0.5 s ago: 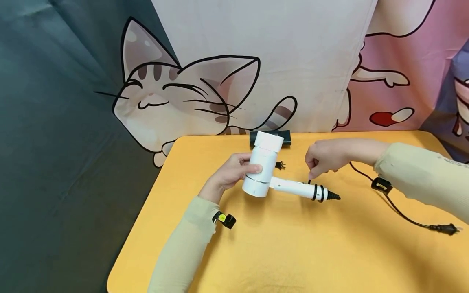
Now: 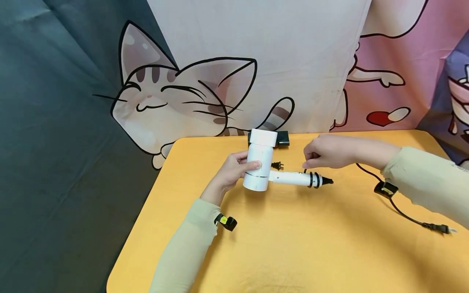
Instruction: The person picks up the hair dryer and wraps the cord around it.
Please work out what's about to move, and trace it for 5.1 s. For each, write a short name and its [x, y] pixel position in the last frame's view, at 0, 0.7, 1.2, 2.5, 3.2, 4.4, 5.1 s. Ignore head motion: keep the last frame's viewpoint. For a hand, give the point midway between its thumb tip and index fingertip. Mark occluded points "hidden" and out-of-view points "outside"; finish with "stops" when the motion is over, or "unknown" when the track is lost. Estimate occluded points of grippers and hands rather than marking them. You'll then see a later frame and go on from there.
white hair dryer with black cord: [265, 171] [260, 157] [258, 156] [263, 164] [267, 174] [266, 165] [263, 156]
left hand: [261, 160] [252, 147] [249, 145] [255, 153] [260, 161] [259, 152] [254, 144]
right hand: [310, 167] [308, 172] [301, 182] [305, 178] [308, 177] [304, 171] [298, 176]

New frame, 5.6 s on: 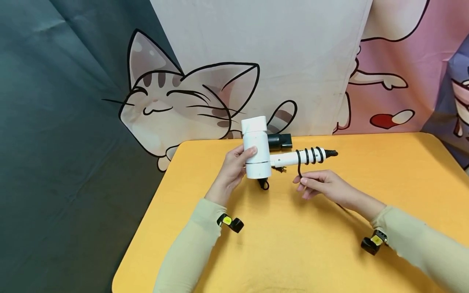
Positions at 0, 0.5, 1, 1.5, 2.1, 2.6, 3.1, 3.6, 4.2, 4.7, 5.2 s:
white hair dryer with black cord: [265, 158] [267, 163] [270, 168] [269, 168] [266, 169] [265, 166] [263, 161] [264, 157] [266, 155] [267, 160] [270, 170]
left hand: [256, 147] [258, 151] [262, 156] [261, 157] [259, 157] [259, 154] [257, 150] [256, 146] [256, 146] [257, 149] [261, 157]
right hand: [298, 182] [307, 181] [310, 174] [306, 168] [301, 160] [296, 158] [293, 164] [296, 174] [295, 179] [300, 179] [308, 179]

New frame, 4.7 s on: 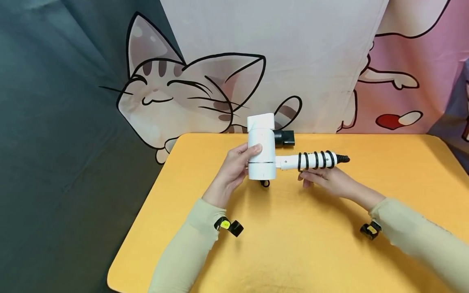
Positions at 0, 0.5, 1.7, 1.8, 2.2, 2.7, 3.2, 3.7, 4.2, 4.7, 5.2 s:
white hair dryer with black cord: [270, 158] [273, 168] [272, 165] [272, 164] [270, 157] [273, 151] [277, 149] [284, 151] [286, 151] [293, 147] [318, 127]
left hand: [261, 146] [265, 154] [267, 152] [266, 151] [263, 145] [264, 140] [268, 138] [274, 143] [275, 144] [276, 142] [272, 145]
right hand: [303, 179] [311, 178] [296, 165] [295, 165] [292, 159] [295, 155] [298, 151] [304, 147] [305, 143] [312, 142] [326, 142]

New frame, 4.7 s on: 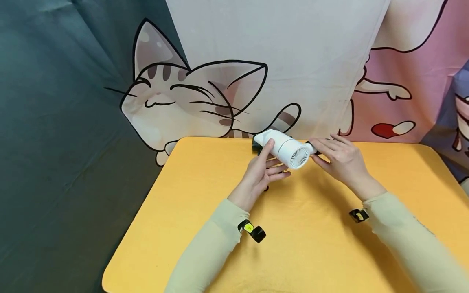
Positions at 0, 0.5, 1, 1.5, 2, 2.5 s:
white hair dryer with black cord: [292, 151] [317, 133] [336, 125] [336, 135] [334, 144] hidden
left hand: [276, 146] [273, 148] [258, 158] [248, 169] [244, 173] unknown
right hand: [311, 147] [325, 147] [339, 146] [342, 156] [339, 162] unknown

